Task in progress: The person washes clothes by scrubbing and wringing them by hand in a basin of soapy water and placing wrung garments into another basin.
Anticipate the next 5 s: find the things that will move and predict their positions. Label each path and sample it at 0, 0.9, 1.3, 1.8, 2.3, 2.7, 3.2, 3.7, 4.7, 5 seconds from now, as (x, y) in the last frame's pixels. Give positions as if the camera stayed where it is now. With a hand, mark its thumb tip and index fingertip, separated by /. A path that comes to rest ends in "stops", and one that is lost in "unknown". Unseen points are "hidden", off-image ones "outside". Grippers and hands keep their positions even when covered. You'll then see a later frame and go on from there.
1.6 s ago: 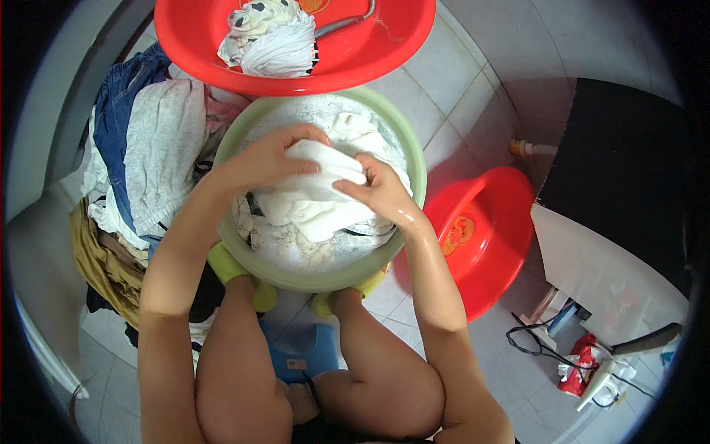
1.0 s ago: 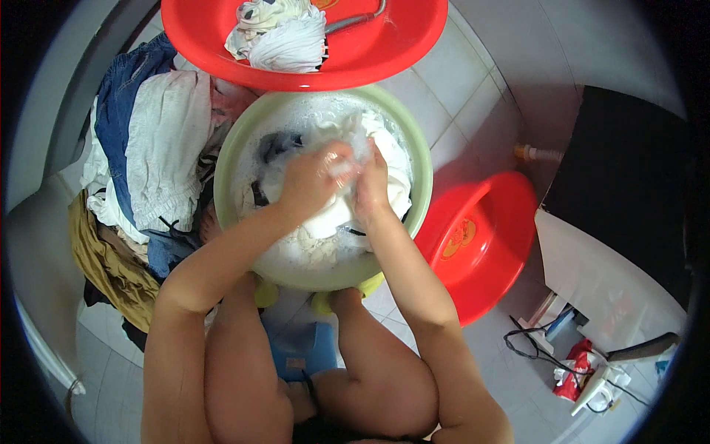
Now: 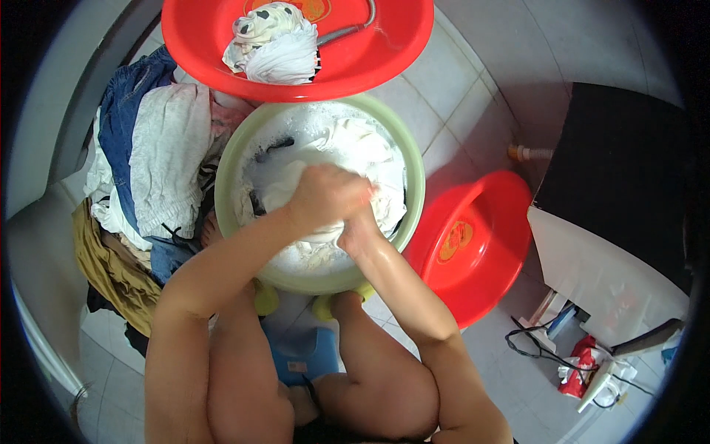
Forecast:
white garment: (316, 186) (317, 174) (316, 181) (322, 198) (318, 192) (322, 197) (337, 204) (313, 180) (310, 192) (316, 201)
left hand: (360, 190)/(350, 189) (359, 199)/(353, 190) (365, 212)/(358, 212) (312, 210)/(304, 196) (269, 205)/(286, 166) (337, 184)/(325, 167) (336, 177)/(331, 175) (374, 210)/(362, 210) (352, 186)/(346, 177) (345, 168)/(340, 167)
right hand: (342, 178)/(323, 180) (335, 157)/(324, 153) (338, 174)/(315, 174) (324, 200)/(321, 194) (366, 207)/(373, 196) (346, 169)/(346, 162) (346, 158)/(343, 160) (354, 176)/(337, 173) (343, 158)/(337, 164) (334, 167)/(315, 168)

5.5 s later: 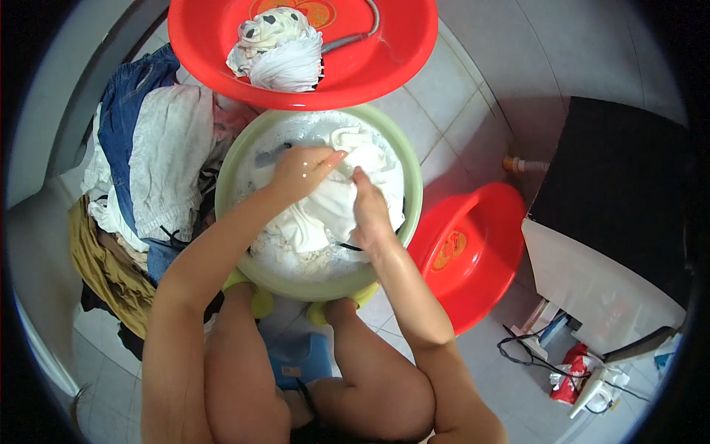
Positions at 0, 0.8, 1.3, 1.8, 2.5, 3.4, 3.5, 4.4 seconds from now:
white garment: (328, 203) (309, 187) (307, 187) (350, 211) (337, 200) (324, 206) (319, 211) (362, 268)
left hand: (337, 162)/(329, 165) (361, 210)/(349, 203) (371, 216)/(362, 214) (312, 202)/(309, 185) (308, 217)/(304, 195) (346, 194)/(335, 195) (343, 178)/(333, 183) (316, 226)/(345, 221)
right hand: (353, 172)/(336, 177) (339, 165)/(324, 166) (335, 187)/(318, 190) (403, 190)/(383, 197) (336, 219)/(338, 205) (335, 167)/(318, 170) (334, 172)/(318, 178) (371, 292)/(352, 262)

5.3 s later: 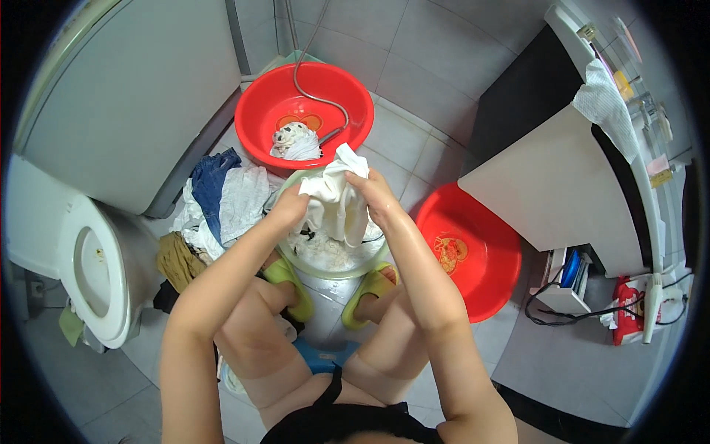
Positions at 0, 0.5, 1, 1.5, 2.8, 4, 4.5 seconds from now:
white garment: (336, 194) (334, 187) (326, 185) (342, 171) (341, 187) (339, 198) (341, 214)
left hand: (306, 195)/(315, 187) (317, 182)/(319, 170) (312, 174)/(310, 164) (343, 196)/(335, 163) (323, 188)/(318, 176) (322, 192)/(330, 168) (328, 199)/(333, 170)
right hand: (341, 174)/(337, 168) (344, 195)/(343, 168) (344, 180)/(340, 181) (356, 138)/(347, 140) (365, 170)/(360, 166) (349, 189)/(351, 167) (345, 197)/(338, 184)

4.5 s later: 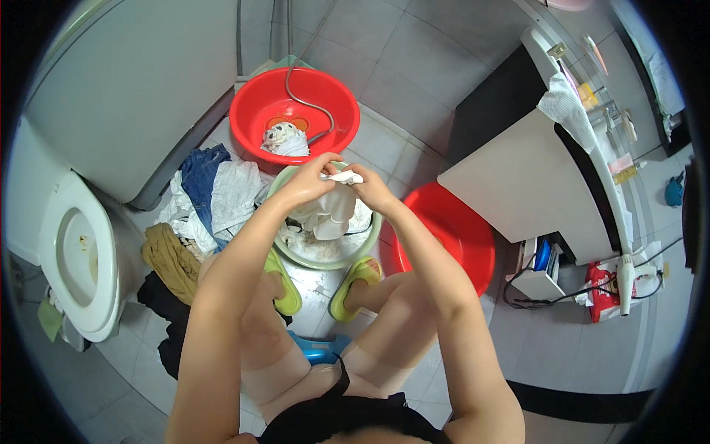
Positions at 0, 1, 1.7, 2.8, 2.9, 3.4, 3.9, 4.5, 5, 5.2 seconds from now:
white garment: (335, 200) (319, 221) (307, 203) (317, 235) (317, 231) (314, 209) (318, 211) (321, 222) (311, 213) (316, 214)
left hand: (325, 185)/(330, 160) (314, 211)/(307, 201) (328, 208)/(326, 206) (306, 221)/(298, 216) (313, 216)/(308, 209) (318, 202)/(317, 200) (305, 197)/(303, 193) (324, 202)/(319, 202) (299, 190)/(297, 197) (304, 199)/(300, 198)
right hand: (338, 185)/(332, 174) (322, 211)/(324, 203) (317, 190)/(309, 199) (317, 220)/(322, 214) (319, 208)/(322, 208) (316, 203)/(308, 208) (327, 190)/(327, 189) (316, 198)/(309, 201) (312, 195)/(308, 203) (326, 198)/(328, 194)

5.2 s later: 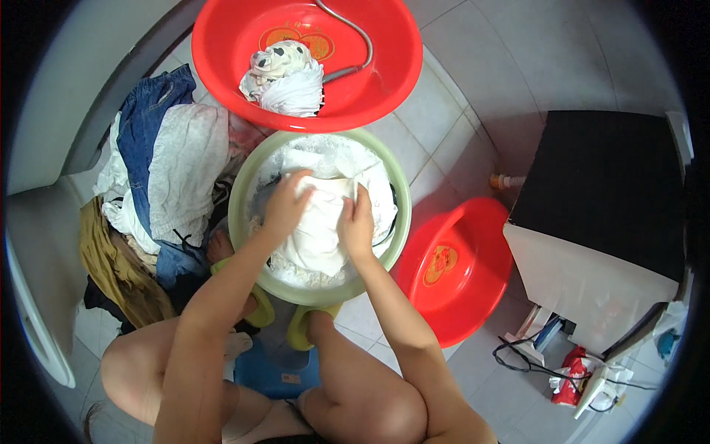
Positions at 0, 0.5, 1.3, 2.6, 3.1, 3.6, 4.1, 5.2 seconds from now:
white garment: (322, 220) (310, 231) (323, 220) (323, 218) (324, 233) (329, 216) (328, 222) (326, 208)
left hand: (307, 190)/(302, 183) (298, 206)/(297, 200) (302, 178)/(302, 188) (306, 186)/(308, 179) (308, 212)/(302, 204) (343, 213)/(341, 212) (314, 202)/(306, 188) (348, 221)/(342, 221)
right hand: (343, 198)/(347, 187) (327, 211)/(329, 201) (352, 195)/(341, 193) (344, 195)/(351, 188) (322, 201)/(324, 201) (330, 207)/(314, 205) (331, 199)/(333, 194) (343, 215)/(328, 211)

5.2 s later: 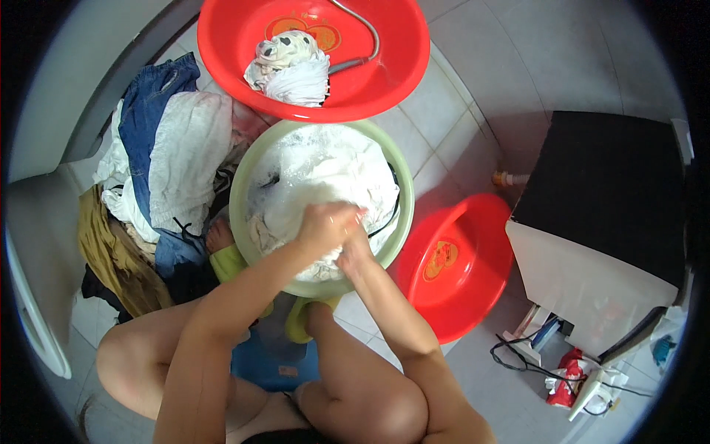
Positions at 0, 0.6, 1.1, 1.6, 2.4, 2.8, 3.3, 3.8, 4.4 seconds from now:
white garment: (331, 200) (329, 211) (343, 216) (332, 223) (342, 212) (336, 214) (326, 207) stops
left hand: (352, 213)/(347, 213) (314, 227)/(309, 206) (316, 201)/(313, 199) (320, 227)/(315, 213) (333, 210)/(333, 197) (340, 198)/(340, 195) (294, 152)/(306, 164) (314, 200)/(310, 179) (331, 211)/(324, 203)
right hand: (347, 207)/(333, 203) (320, 226)/(335, 212) (376, 240)/(371, 230) (329, 205)/(333, 195) (329, 185)/(320, 183) (343, 190)/(330, 190) (331, 202)/(329, 184) (330, 205)/(332, 189) (331, 180)/(318, 182)

